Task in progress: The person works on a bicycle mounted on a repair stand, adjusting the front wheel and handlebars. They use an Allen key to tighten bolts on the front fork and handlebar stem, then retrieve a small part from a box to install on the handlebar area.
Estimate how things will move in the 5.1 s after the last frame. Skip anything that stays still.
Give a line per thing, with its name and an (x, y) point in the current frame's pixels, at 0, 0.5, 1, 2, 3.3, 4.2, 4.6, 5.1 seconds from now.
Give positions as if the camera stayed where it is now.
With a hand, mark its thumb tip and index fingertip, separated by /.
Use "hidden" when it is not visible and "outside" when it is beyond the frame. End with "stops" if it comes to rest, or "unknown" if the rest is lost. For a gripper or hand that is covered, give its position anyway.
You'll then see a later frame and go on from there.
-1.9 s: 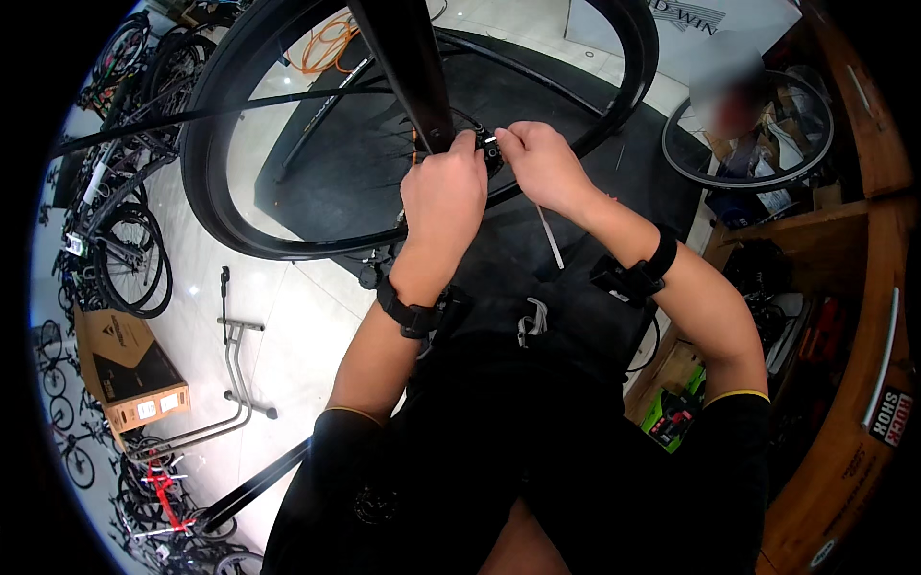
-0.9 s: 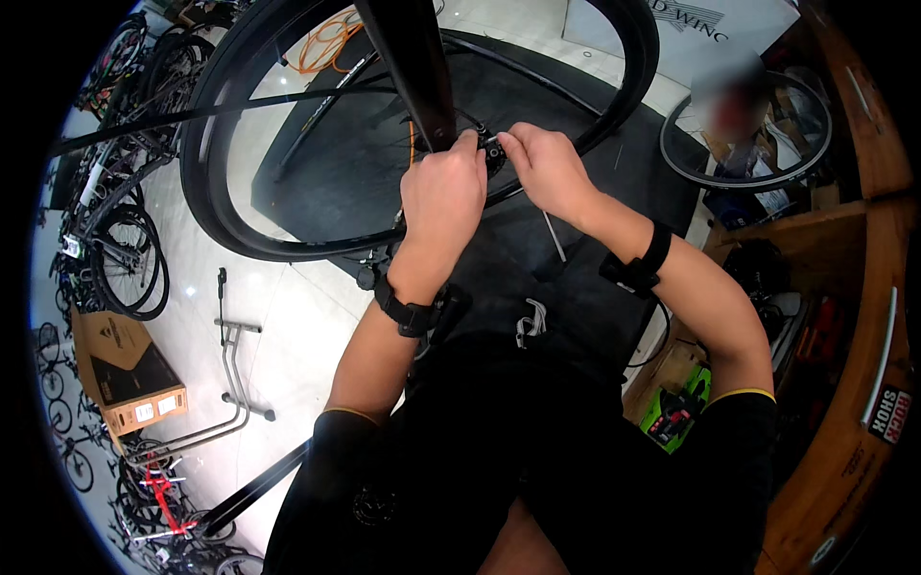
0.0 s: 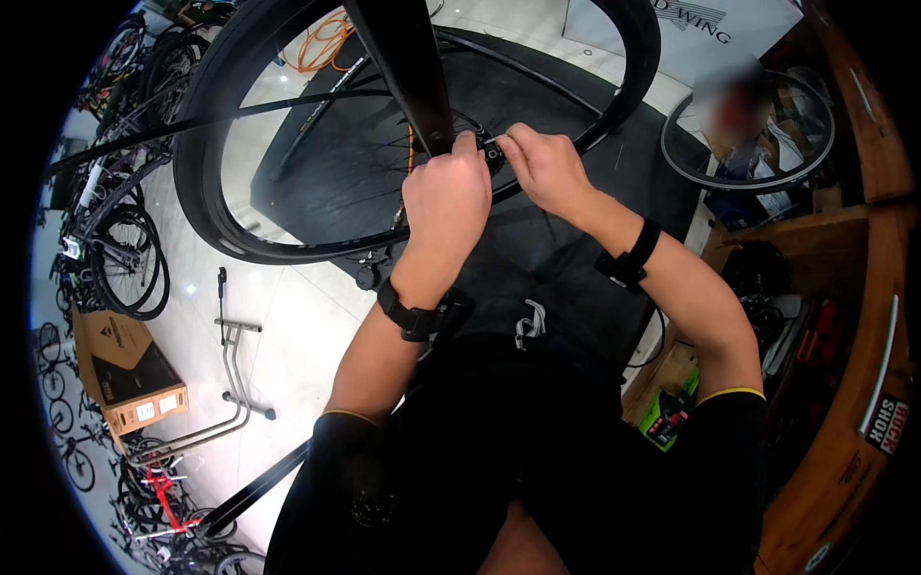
silver L-shaped Allen key: (497, 141) (495, 140) (495, 140) (547, 184) (536, 191) (535, 166) (544, 187) (539, 175)
left hand: (482, 155)/(470, 144) (482, 155)/(471, 143) (482, 155)/(470, 145) (484, 155)/(472, 142) (460, 131)/(414, 106) (469, 129)/(424, 106) stops
right hand: (497, 143)/(516, 149) (498, 141)/(515, 149) (497, 140)/(515, 148) (513, 130)/(518, 145) (497, 130)/(517, 160) (507, 131)/(511, 143) (510, 137)/(520, 175) (543, 170)/(566, 210)

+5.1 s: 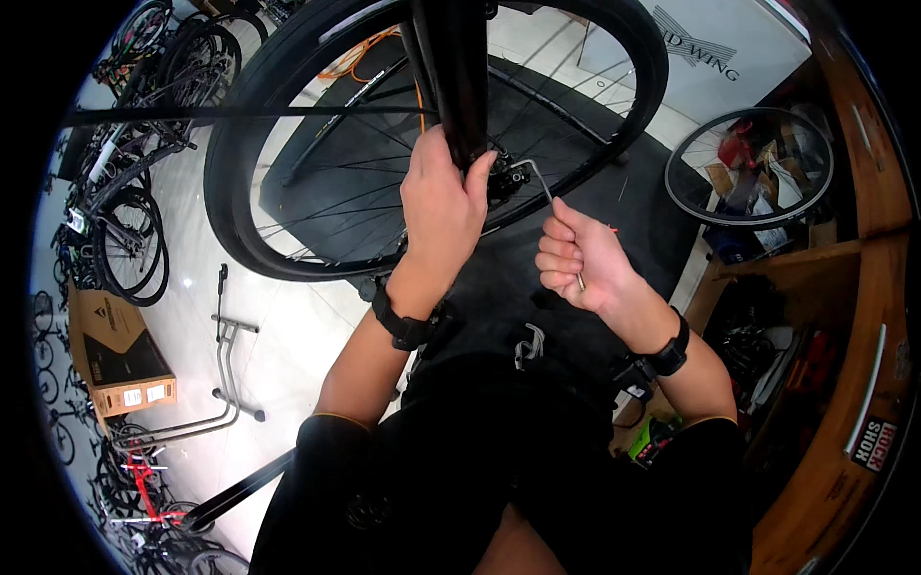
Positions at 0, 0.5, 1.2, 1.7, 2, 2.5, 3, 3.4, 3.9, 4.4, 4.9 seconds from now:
silver L-shaped Allen key: (553, 204) (551, 206) (549, 214) (550, 217) (547, 217) (548, 216) (550, 209) (559, 224) (559, 237) (540, 257) (510, 167)
black bicycle front wheel with fork: (449, 141) (450, 136) (450, 136) (455, 130) (458, 123) (454, 132) (443, 139) (439, 144) (447, 141) stops
left hand: (492, 152)/(454, 126) (245, 155)/(206, 145) (455, 199)/(436, 182) (490, 164)/(460, 151) (485, 159)/(459, 143) (406, 185)/(393, 169) (248, 202)/(222, 198) (473, 219)/(466, 187) (503, 183)/(493, 155) (491, 179)/(482, 160) (490, 179)/(483, 158)
right hand: (557, 199)/(575, 239) (557, 204)/(568, 242) (549, 197)/(565, 244) (547, 186)/(552, 217) (544, 189)/(542, 215) (545, 188)/(540, 211) (548, 182)/(543, 206) (539, 167)/(544, 207) (526, 151)/(523, 168) (517, 159)/(520, 183) (514, 165)/(518, 175)

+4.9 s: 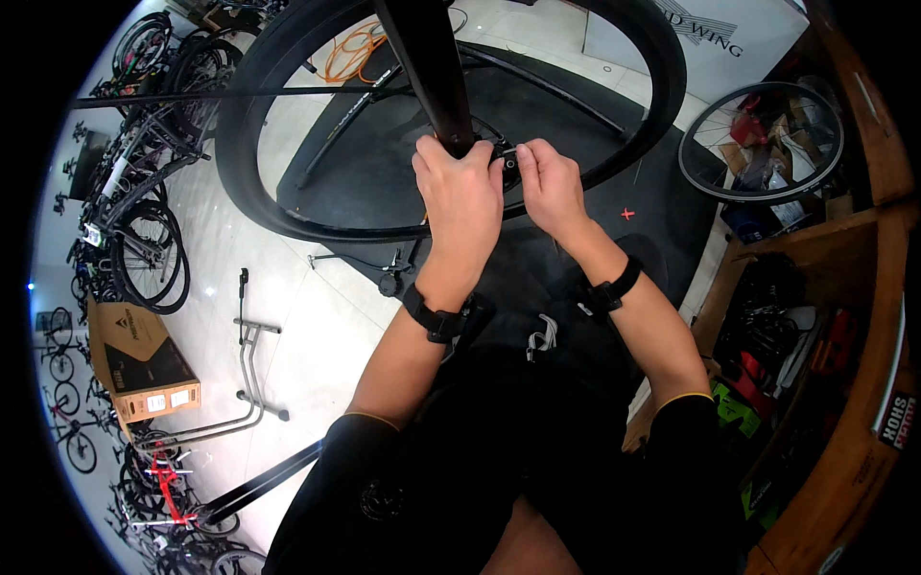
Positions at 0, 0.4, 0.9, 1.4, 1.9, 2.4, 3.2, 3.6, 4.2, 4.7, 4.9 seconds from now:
silver L-shaped Allen key: (515, 149) (511, 151) (510, 151) (524, 150) (551, 213) (538, 215) (549, 228) (550, 231) stops

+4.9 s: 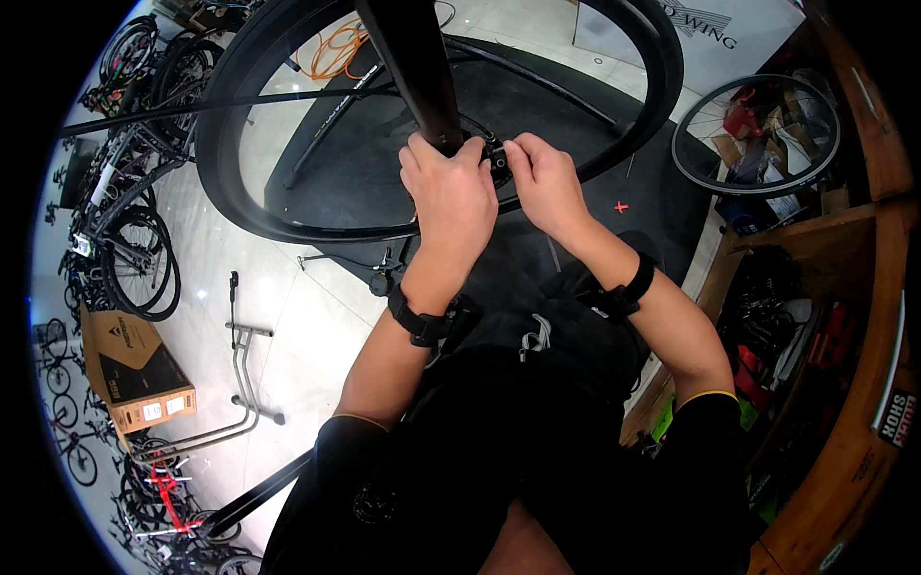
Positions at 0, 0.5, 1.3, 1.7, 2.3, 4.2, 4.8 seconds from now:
silver L-shaped Allen key: (547, 234) (546, 234) (542, 228) (512, 151) (536, 198) (535, 202) (539, 213)
right hand: (508, 143)/(514, 158) (509, 147)/(515, 153) (511, 139)/(512, 165) (524, 150)/(522, 150) (513, 148)/(514, 150) (510, 153)/(518, 156) (526, 162)/(520, 205)

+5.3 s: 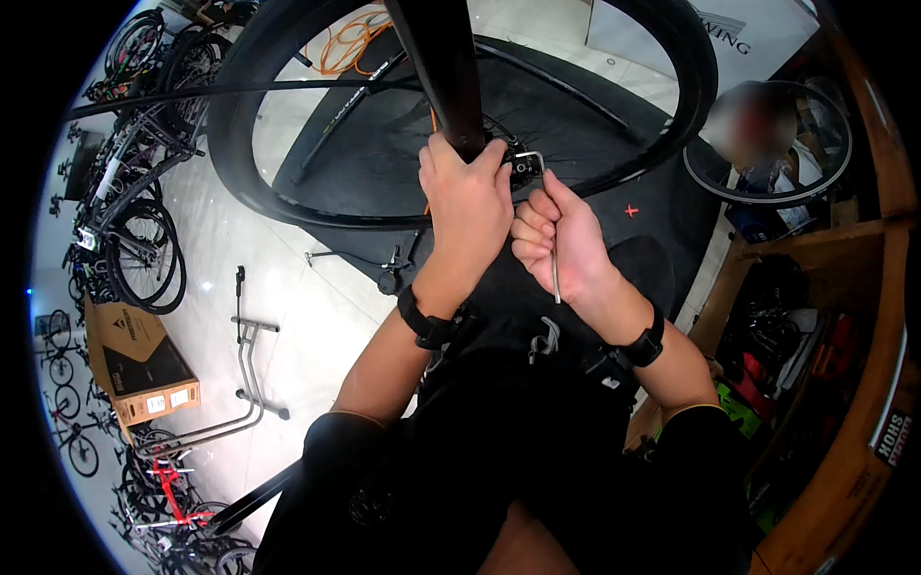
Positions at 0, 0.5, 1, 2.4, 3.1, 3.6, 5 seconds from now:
silver L-shaped Allen key: (551, 223) (556, 222) (563, 223) (533, 156) (529, 155) hidden hidden
left hand: (503, 171)/(500, 145) (506, 170)/(503, 143) (507, 169)/(502, 144) (507, 170)/(502, 146) (471, 201)/(467, 168) (308, 250)/(275, 243) (306, 240)/(276, 213)
right hand: (549, 173)/(558, 219) (560, 167)/(561, 207) (544, 151)/(530, 168) (532, 152)/(530, 186) (537, 140)/(539, 173) (754, 237)/(751, 247) unknown

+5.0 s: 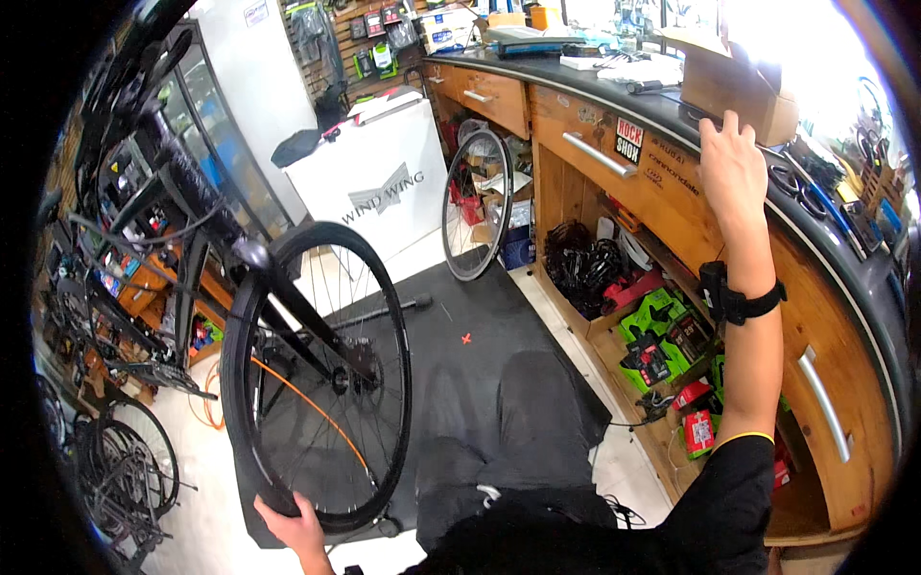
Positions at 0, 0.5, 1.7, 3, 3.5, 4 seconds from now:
silver L-shaped Allen key: (694, 109) (743, 155) hidden hidden hidden hidden
black bicycle front wheel with fork: (324, 374) (324, 374) (348, 383) hidden hidden hidden
open brown cardboard box: (734, 89) (734, 89) (734, 89) (753, 118) (739, 88) (734, 74)
manual booklet with black cover: hidden hidden (743, 8) (740, 116) (738, 59) (719, 8)
left hand: (291, 499)/(259, 492) (306, 507)/(261, 503) (327, 471)/(323, 484) (681, 67)/(680, 55) (677, 69)/(677, 64) (683, 52)/(690, 35)
right hand: (709, 144)/(712, 137) (691, 164)/(701, 142) (793, 12)/(793, 33) (741, 151)/(724, 162) (794, 74)/(782, 81) (758, 27)/(755, 37)

